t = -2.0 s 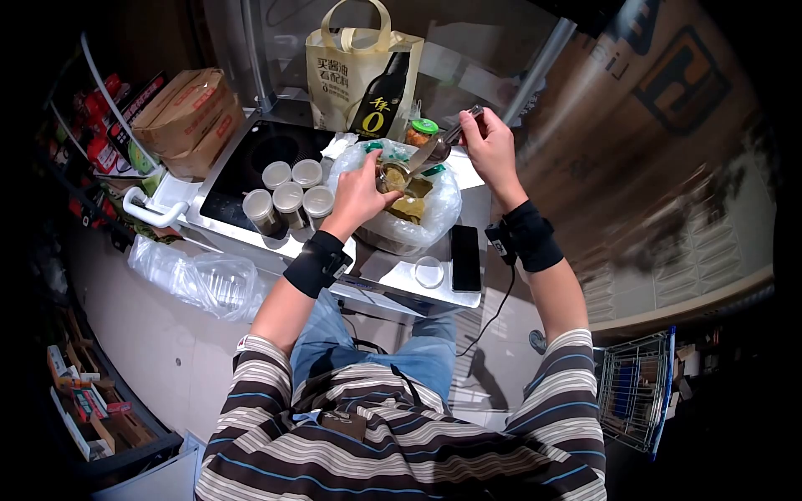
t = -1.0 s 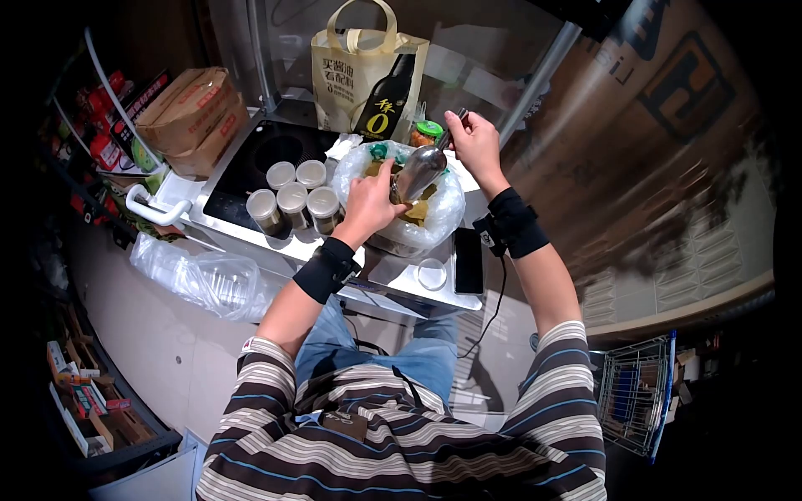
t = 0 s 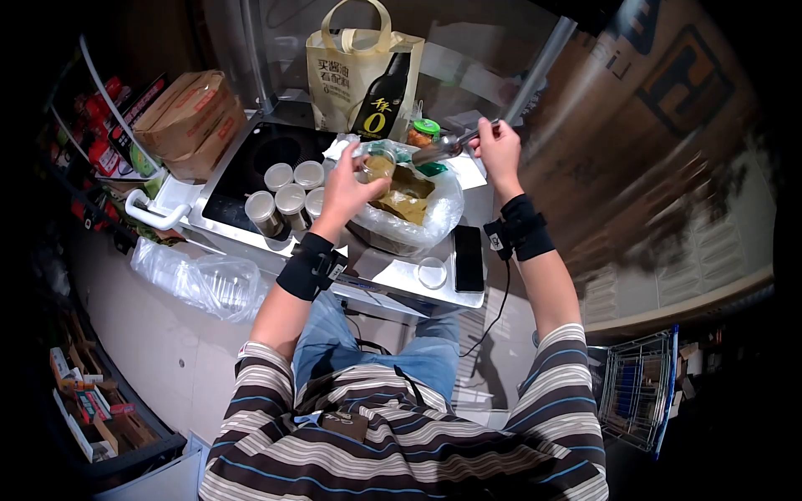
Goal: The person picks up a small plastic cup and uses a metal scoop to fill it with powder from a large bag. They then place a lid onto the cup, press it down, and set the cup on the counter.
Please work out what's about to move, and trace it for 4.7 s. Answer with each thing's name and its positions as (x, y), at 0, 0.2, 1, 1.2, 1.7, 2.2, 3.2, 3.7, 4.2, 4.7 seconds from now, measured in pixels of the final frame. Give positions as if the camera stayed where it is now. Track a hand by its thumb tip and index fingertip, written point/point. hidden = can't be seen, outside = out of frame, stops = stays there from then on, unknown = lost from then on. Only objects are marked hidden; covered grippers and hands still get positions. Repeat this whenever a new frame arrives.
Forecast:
small clear plastic cup: (375, 170) (375, 166) (364, 164) (358, 159) (351, 154) (360, 157) (359, 163) (383, 170) (383, 173) (388, 176)
metal scoop: (446, 148) (437, 163) (390, 174) (390, 188) (386, 179) (415, 193) (430, 185) (438, 193) (448, 179) (424, 162)
left hand: (388, 177)/(358, 138) (386, 177)/(357, 138) (376, 168)/(344, 132) (374, 167)/(340, 132) (366, 165)/(332, 128) (374, 169)/(340, 128) (369, 177)/(340, 135) (390, 182)/(366, 137) (390, 185)/(368, 141) (399, 192)/(378, 144)
right hand: (479, 115)/(478, 129) (452, 142)/(452, 151) (400, 187)/(395, 178) (401, 193)/(395, 183) (400, 193)/(390, 182) (429, 176)/(427, 179) (474, 177)/(465, 178) (482, 184)/(472, 187) (501, 178)/(489, 177) (467, 135)/(459, 139)

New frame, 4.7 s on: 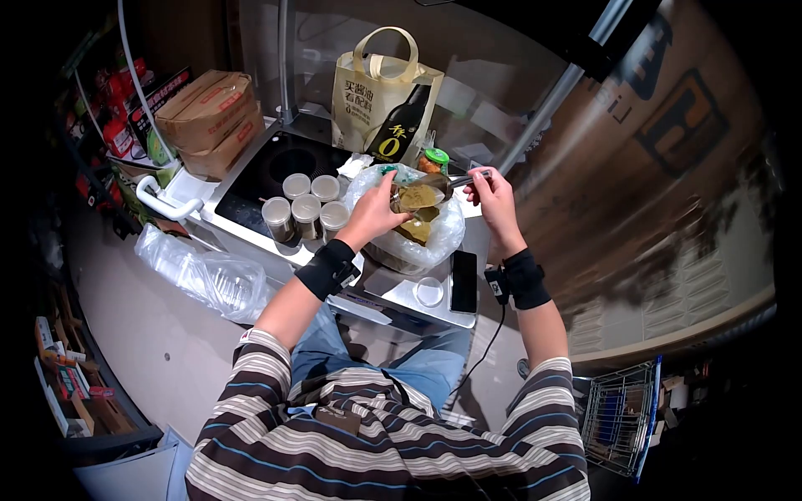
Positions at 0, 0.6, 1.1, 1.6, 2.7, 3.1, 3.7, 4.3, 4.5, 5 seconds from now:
small clear plastic cup: (400, 198) (401, 198) (400, 196) (389, 191) (384, 177) (389, 185) (394, 191) (396, 193) stops
metal scoop: (435, 189) (442, 173) (451, 203) (415, 211) (408, 220) (446, 213) (445, 210) (443, 209) (443, 208) (447, 203)
left hand: (408, 214)/(394, 168) (411, 210)/(394, 166) (406, 208)/(389, 161) (397, 204)/(383, 170) (393, 190)/(383, 165) (397, 193)/(384, 163) (398, 205)/(386, 169) stops
right hand: (476, 169)/(468, 171) (488, 159)/(483, 156) (482, 189)/(480, 190) (422, 213)/(426, 206) (435, 205)/(430, 210) (490, 209)/(482, 211) stops

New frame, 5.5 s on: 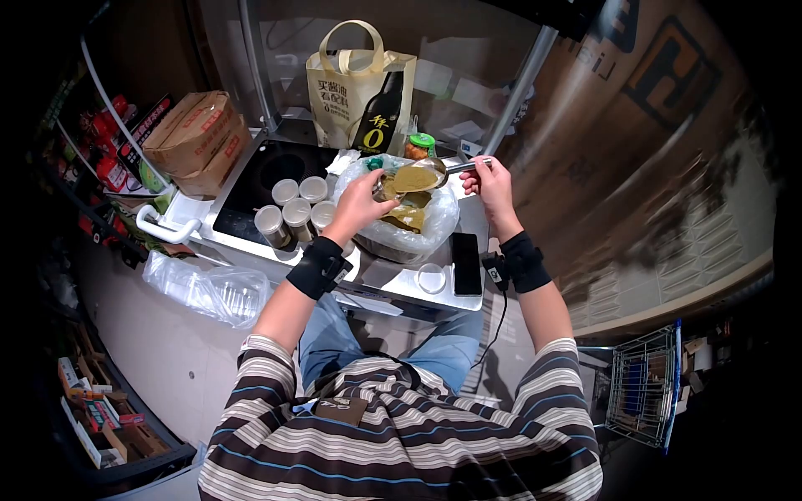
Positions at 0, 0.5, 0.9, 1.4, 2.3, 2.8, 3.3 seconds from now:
small clear plastic cup: (387, 189) (393, 192) (393, 191) (390, 188) (383, 180) (354, 255) (359, 258)
metal scoop: (426, 175) (419, 170) (418, 162) (417, 164) (454, 162) (436, 193) (436, 206)
left hand: (395, 199)/(381, 168) (399, 202)/(385, 170) (400, 202)/(386, 171) (398, 200)/(384, 170) (393, 189)/(370, 160) (362, 267)/(342, 234) (367, 270)/(346, 240)
right hand: (478, 154)/(470, 158) (458, 137)/(455, 140) (450, 140)/(450, 136) (455, 144)/(452, 136) (508, 154)/(500, 152) (487, 188)/(479, 185) (488, 202)/(481, 199)

